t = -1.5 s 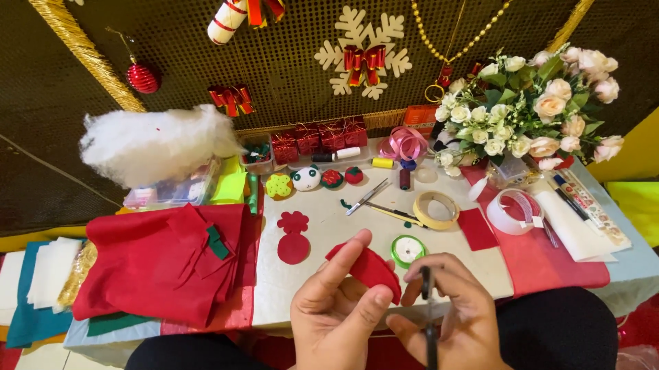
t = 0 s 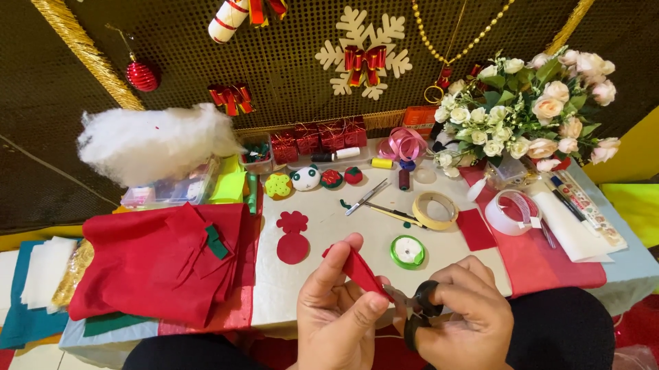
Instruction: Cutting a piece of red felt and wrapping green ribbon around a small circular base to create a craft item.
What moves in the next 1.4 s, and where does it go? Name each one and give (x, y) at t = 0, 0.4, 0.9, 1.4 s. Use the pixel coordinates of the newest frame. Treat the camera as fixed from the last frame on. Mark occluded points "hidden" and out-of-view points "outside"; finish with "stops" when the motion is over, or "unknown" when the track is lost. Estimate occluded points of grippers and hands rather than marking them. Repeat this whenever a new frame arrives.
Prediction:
black-handled scissors: (414, 308) (414, 311) (417, 309) (429, 306)

